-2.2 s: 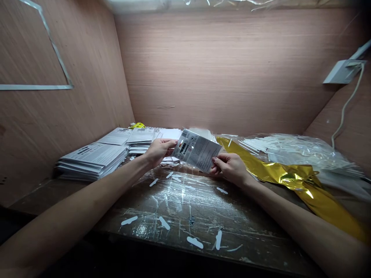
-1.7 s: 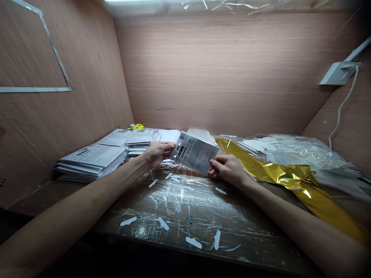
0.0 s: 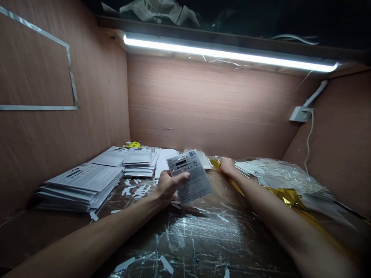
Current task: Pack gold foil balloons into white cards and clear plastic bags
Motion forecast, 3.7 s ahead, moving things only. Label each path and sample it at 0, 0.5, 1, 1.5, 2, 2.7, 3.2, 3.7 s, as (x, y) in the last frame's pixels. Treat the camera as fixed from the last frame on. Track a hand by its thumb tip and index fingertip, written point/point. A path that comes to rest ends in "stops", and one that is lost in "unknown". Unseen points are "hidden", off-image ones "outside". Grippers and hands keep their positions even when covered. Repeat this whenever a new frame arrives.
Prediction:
printed white card in clear plastic bag: (190, 176) (188, 176) (188, 177) (186, 176) (188, 180) (188, 179) (180, 170) (185, 175)
thin white straw: hidden hidden hidden hidden (201, 208) (201, 202) (205, 183) hidden
left hand: (189, 174)/(187, 171) (189, 171)/(188, 167) (188, 172)/(188, 170) (187, 172)/(187, 171) (190, 178)/(189, 176) (190, 176)/(189, 174) (178, 166)/(179, 167) (180, 169)/(185, 168)

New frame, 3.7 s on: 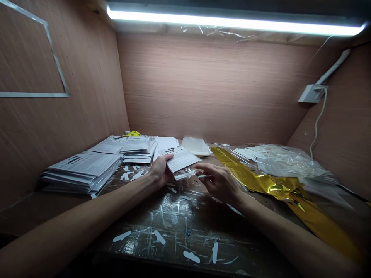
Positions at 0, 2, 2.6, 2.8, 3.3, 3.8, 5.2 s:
printed white card in clear plastic bag: (181, 161) (176, 160) (181, 164) (180, 163) (178, 161) (172, 156) (174, 157)
thin white straw: hidden hidden (209, 166) (210, 166) (214, 165) (200, 160) (200, 165)
left hand: (176, 155)/(181, 154) (189, 174)/(184, 144) (194, 182)/(190, 146) (191, 181)/(188, 147) (190, 176)/(187, 145) (178, 163)/(184, 142) (167, 150)/(181, 148)
right hand: (201, 175)/(195, 168) (195, 175)/(195, 182) (193, 180)/(201, 183) (194, 177)/(199, 180) (198, 173)/(199, 174) (206, 165)/(203, 164) (209, 171)/(202, 162)

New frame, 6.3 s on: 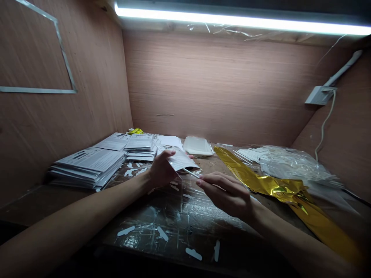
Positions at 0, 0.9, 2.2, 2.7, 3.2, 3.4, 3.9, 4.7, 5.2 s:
printed white card in clear plastic bag: (181, 160) (185, 163) (186, 170) (193, 172) (193, 170) (193, 170) (194, 169) (194, 170) (194, 174)
left hand: (174, 151)/(188, 154) (178, 154)/(190, 154) (186, 173)/(189, 171) (190, 174)/(190, 169) (190, 188)/(192, 185) (190, 187)/(190, 184) (189, 188)/(189, 183) stops
right hand: (207, 187)/(198, 183) (208, 173)/(203, 170) (209, 180)/(199, 177) (213, 183)/(205, 184) (187, 194)/(184, 196) (188, 193)/(187, 199) (190, 191)/(189, 193) (189, 190)/(189, 194) (237, 147)/(242, 148)

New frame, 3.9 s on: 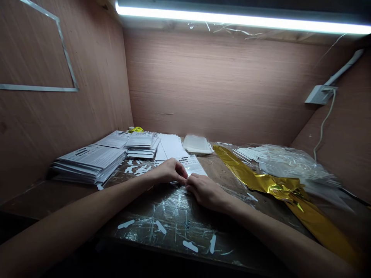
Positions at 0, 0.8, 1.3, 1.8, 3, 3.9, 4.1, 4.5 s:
clear adhesive backing strip: hidden hidden (211, 185) hidden (218, 147) (213, 158) hidden hidden
left hand: (188, 185)/(187, 180) (187, 186)/(185, 178) (187, 187)/(185, 180) (194, 195)/(196, 181) (187, 175)/(189, 173) (189, 178)/(186, 180) (185, 174)/(189, 171) (181, 175)/(187, 176)
right hand: (188, 188)/(187, 190) (187, 187)/(187, 190) (235, 145)/(240, 147) (211, 177)/(200, 176) (211, 173)/(207, 171) (203, 180)/(205, 181) (203, 180)/(204, 177) (208, 179)/(207, 178)

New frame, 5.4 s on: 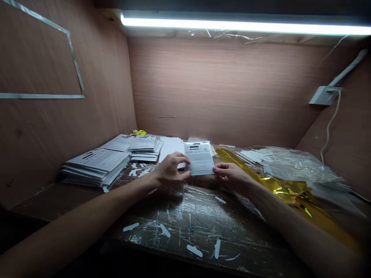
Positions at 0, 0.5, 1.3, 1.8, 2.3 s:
printed white card in clear plastic bag: (199, 158) (119, 149) (111, 153) stops
left hand: (189, 173)/(192, 166) (118, 162)/(131, 155) (188, 184)/(190, 171) (342, 238)/(349, 223) (334, 248)/(356, 231)
right hand: (212, 169)/(216, 171) (202, 176)/(195, 168) (212, 147)/(208, 146) (260, 93)/(250, 101) (269, 107)/(260, 112)

